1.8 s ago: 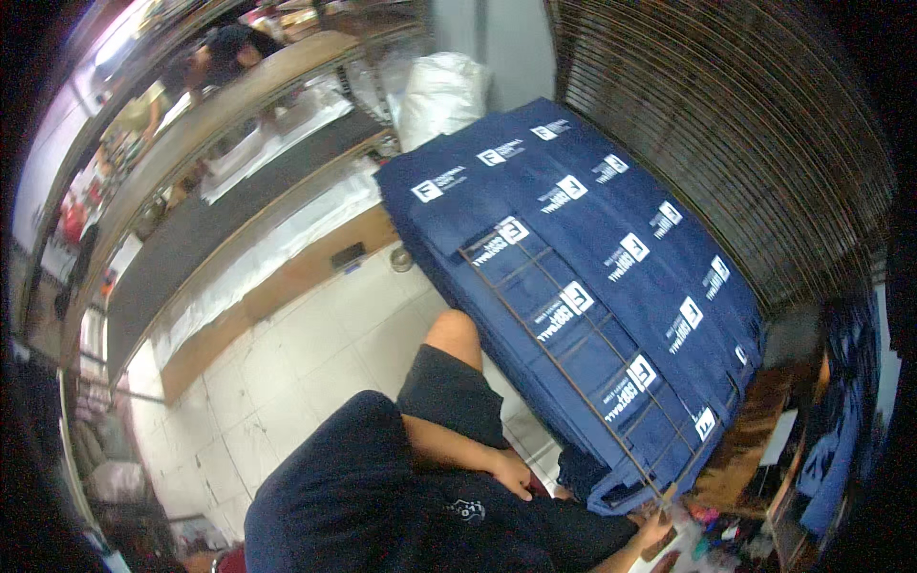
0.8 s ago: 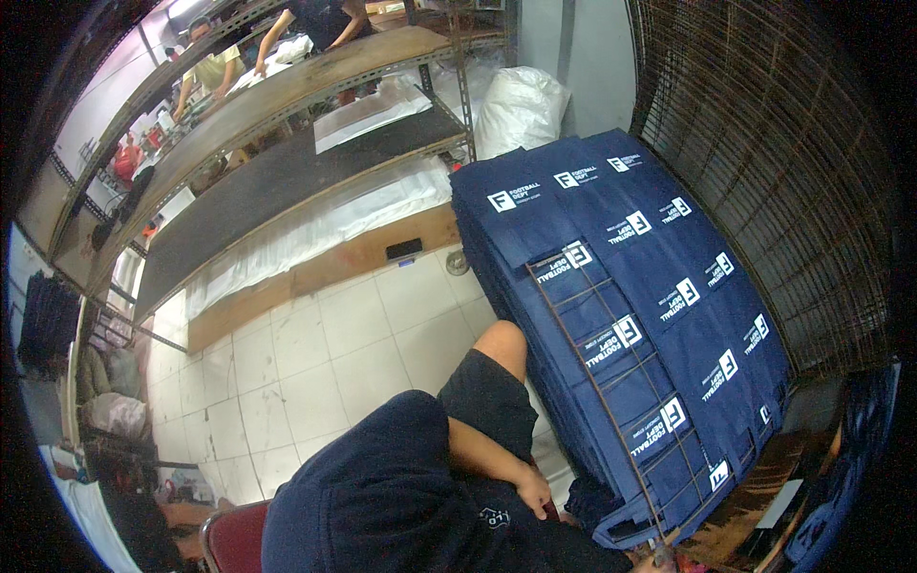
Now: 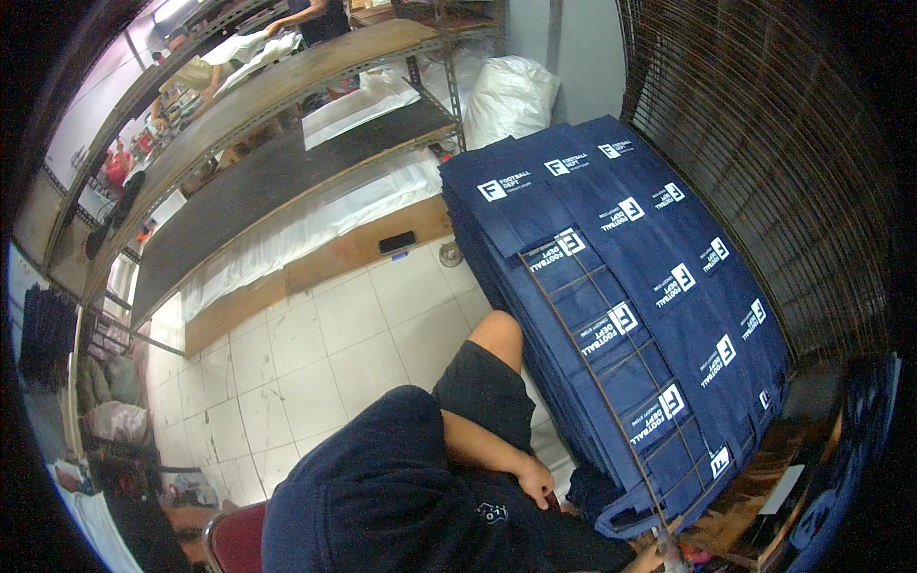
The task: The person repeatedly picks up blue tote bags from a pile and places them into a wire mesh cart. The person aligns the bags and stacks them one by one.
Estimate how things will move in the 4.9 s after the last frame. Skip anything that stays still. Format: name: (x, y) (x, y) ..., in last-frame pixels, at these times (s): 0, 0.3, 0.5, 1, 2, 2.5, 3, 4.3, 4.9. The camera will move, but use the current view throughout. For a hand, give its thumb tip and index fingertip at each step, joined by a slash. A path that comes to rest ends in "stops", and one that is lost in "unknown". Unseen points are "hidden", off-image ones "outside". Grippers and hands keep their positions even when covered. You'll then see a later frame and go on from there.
left hand: (542, 510)/(537, 495) (535, 506)/(527, 492) (528, 499)/(527, 487) (529, 500)/(528, 486) (548, 501)/(542, 486) (549, 499)/(545, 485) (546, 503)/(545, 488) (531, 498)/(532, 486) (532, 494)/(530, 481)

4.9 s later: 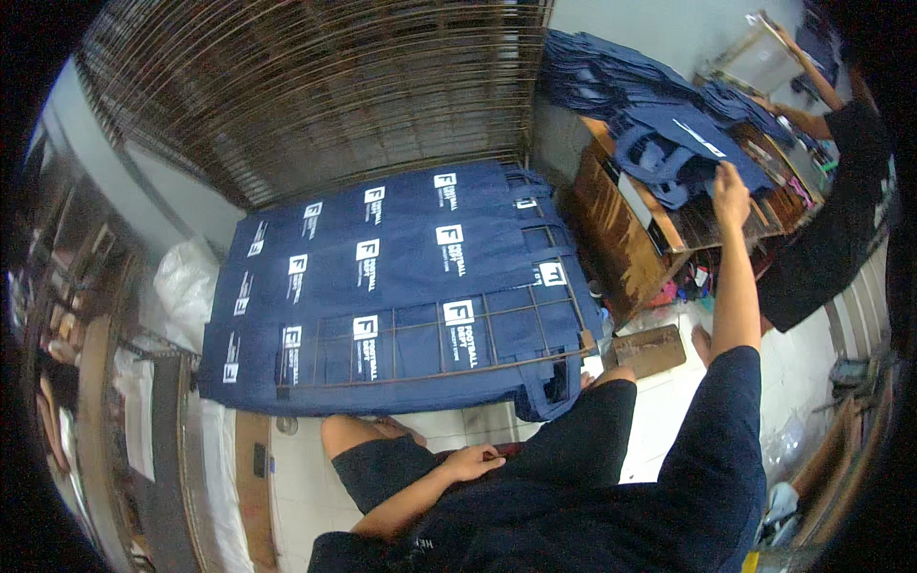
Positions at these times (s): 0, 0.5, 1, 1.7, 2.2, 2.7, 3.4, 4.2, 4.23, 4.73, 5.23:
navy tote bag with white logo: (693, 142) (622, 177) (456, 330) (274, 289) (303, 355) (298, 352) stops
left hand: (505, 461)/(497, 455) (592, 481)/(609, 438) (318, 351)/(382, 294) (180, 292)/(175, 259) (265, 389)/(241, 397) (262, 392)/(240, 402) (260, 394)/(240, 405) (256, 399)/(236, 415) (256, 400)/(235, 417) (491, 471)/(480, 436) (476, 466)/(468, 447)
right hand: (720, 167)/(723, 161) (662, 55)/(673, 43) (584, 136)/(574, 138) (456, 309)/(451, 282) (405, 306)/(406, 286) (399, 300)/(396, 293) (412, 316)/(401, 306) (408, 329)/(406, 314) (408, 328)/(407, 312) (559, 282)/(562, 271) (717, 151)/(723, 140)

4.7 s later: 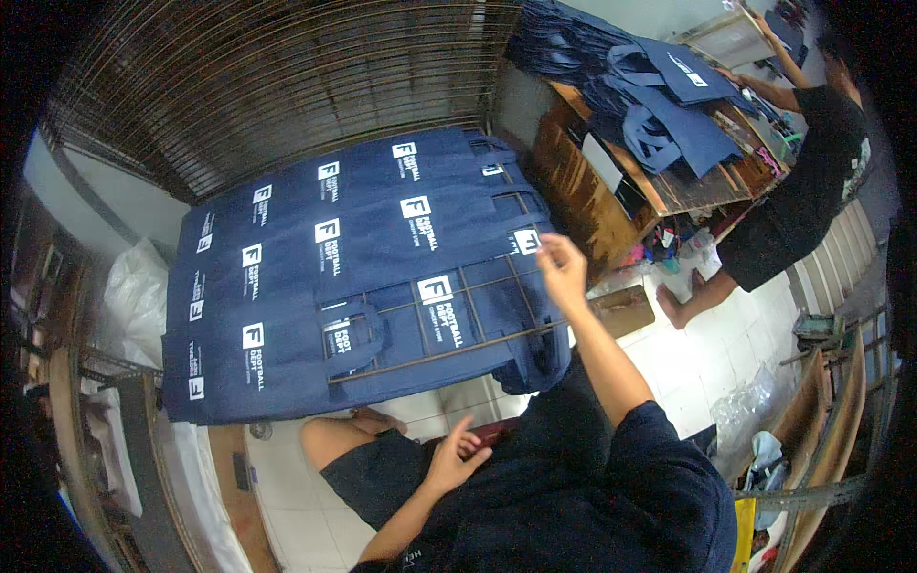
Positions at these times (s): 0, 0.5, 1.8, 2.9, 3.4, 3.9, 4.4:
navy tote bag with white logo: (683, 73) (683, 73) (671, 201) (352, 338) (351, 336) (338, 338) (338, 338)
left hand: (489, 453)/(471, 418) (471, 450)/(458, 431) (533, 264)/(599, 256) (319, 395)/(279, 410) (317, 397)/(278, 409) (297, 430)/(259, 441) (315, 451)/(280, 446)
right hand: (538, 250)/(540, 238) (688, 119)/(693, 109) (759, 70)/(745, 52) (415, 259)/(410, 251) (415, 264)/(410, 257) (507, 183)/(511, 175) (683, 127)/(692, 113)

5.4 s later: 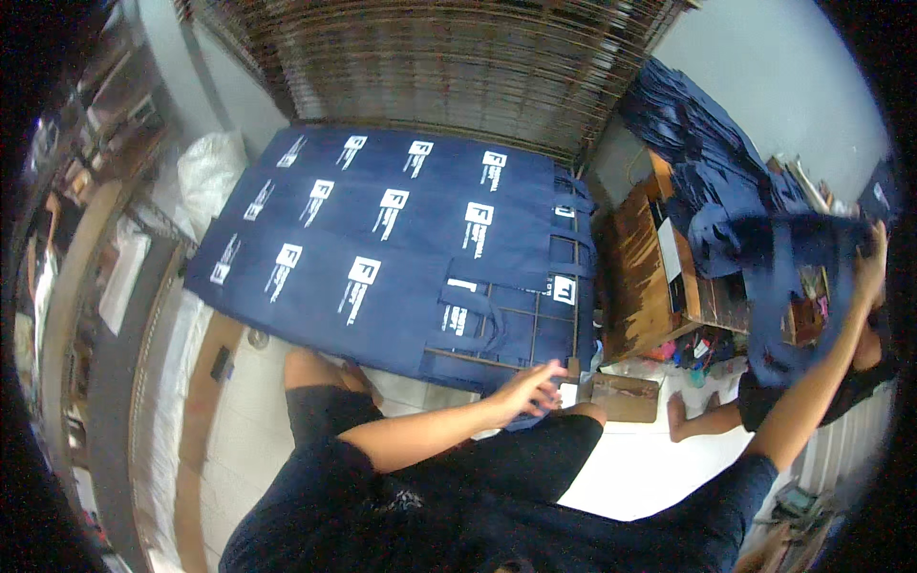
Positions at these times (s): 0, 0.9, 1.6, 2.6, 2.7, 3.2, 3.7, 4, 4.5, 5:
navy tote bag with white logo: (795, 244) (467, 315) (452, 313) (462, 313) stops
left hand: (553, 363)/(566, 375) (398, 340)/(386, 318) (383, 346)/(370, 329) (372, 345)/(362, 326) stops
right hand: (872, 230)/(866, 218) (587, 279)/(587, 252) (556, 270)/(555, 256) (572, 325)/(575, 306) (572, 320)/(579, 305) (589, 312)/(592, 315) (596, 298)/(593, 308) (591, 327)/(600, 317) (604, 323)/(607, 331) (608, 315)/(600, 311)

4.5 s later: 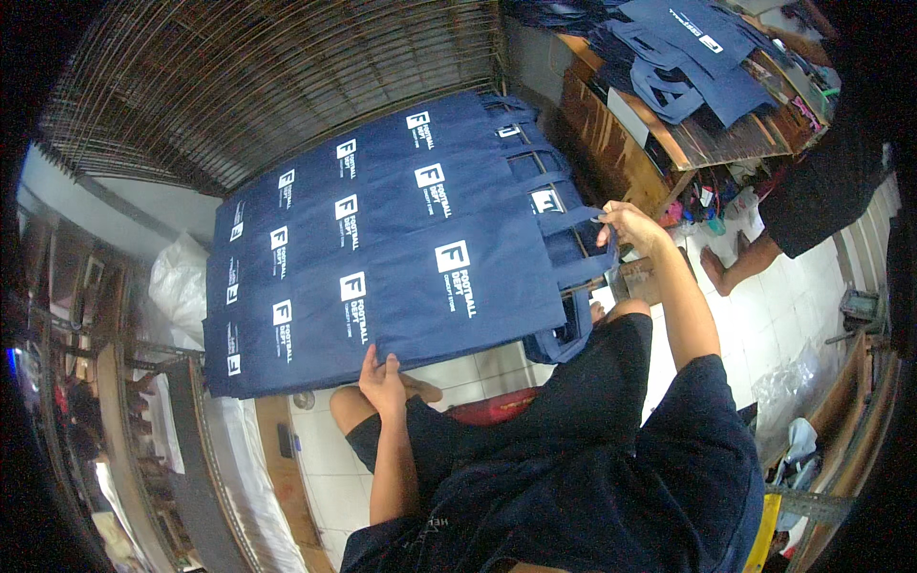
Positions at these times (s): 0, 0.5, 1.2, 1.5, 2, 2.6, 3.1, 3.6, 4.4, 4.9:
left hand: (392, 357)/(374, 346) (392, 357)/(374, 346) (394, 358)/(377, 346) (396, 358)/(379, 346) (398, 360)/(382, 350) (404, 362)/(389, 351) (407, 362)/(391, 351) (405, 359)/(391, 350) (392, 371)/(370, 361) (365, 420)/(348, 411)
right hand: (598, 216)/(604, 222) (596, 206)/(587, 207) (595, 231)/(590, 223) (595, 222)/(590, 210) (571, 212)/(574, 201) (582, 225)/(585, 206) (606, 217)/(593, 196) (605, 200)/(597, 185) (601, 179)/(606, 173) (705, 65)/(727, 78)

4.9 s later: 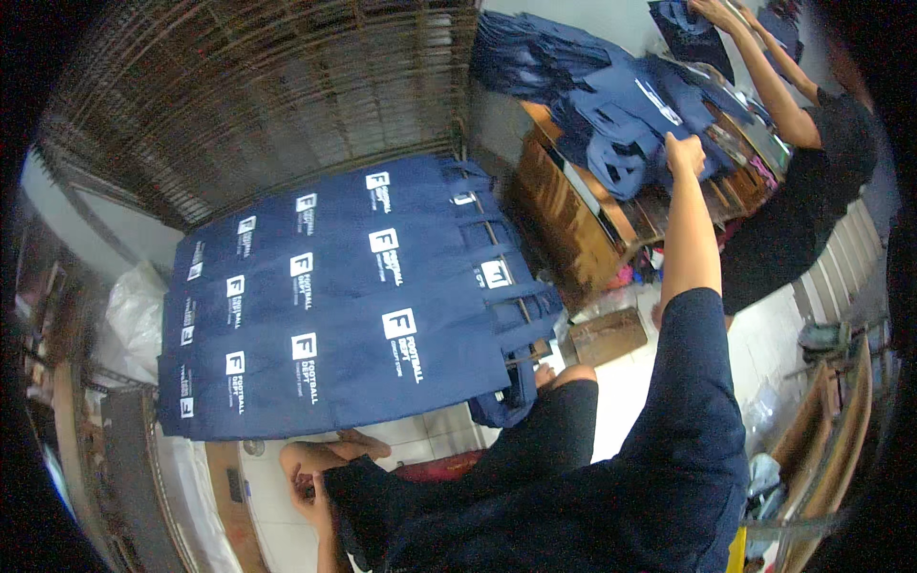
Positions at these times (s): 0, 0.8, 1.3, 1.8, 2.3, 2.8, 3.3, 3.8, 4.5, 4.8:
navy tote bag with white logo: (655, 103) (737, 203) (503, 222) (482, 221) (462, 200) (452, 198) (452, 199) (459, 196) (447, 197) (447, 197)
left hand: (316, 474)/(299, 464) (555, 396)/(599, 403) (499, 409)/(551, 361) (458, 284)/(441, 260) (394, 380)/(370, 344) (367, 508)/(344, 492) (367, 507)/(344, 491) (364, 507)/(343, 490) (357, 497)/(338, 484) (332, 310)/(315, 300)
right hand: (666, 133)/(687, 144) (780, 161)/(750, 109) (657, 166)/(580, 79) (559, 256)/(555, 226) (521, 221)/(523, 203) (513, 220)/(511, 203) (514, 219)/(511, 202) (514, 218)/(520, 198) (522, 220)/(532, 215) (521, 227)/(528, 220)

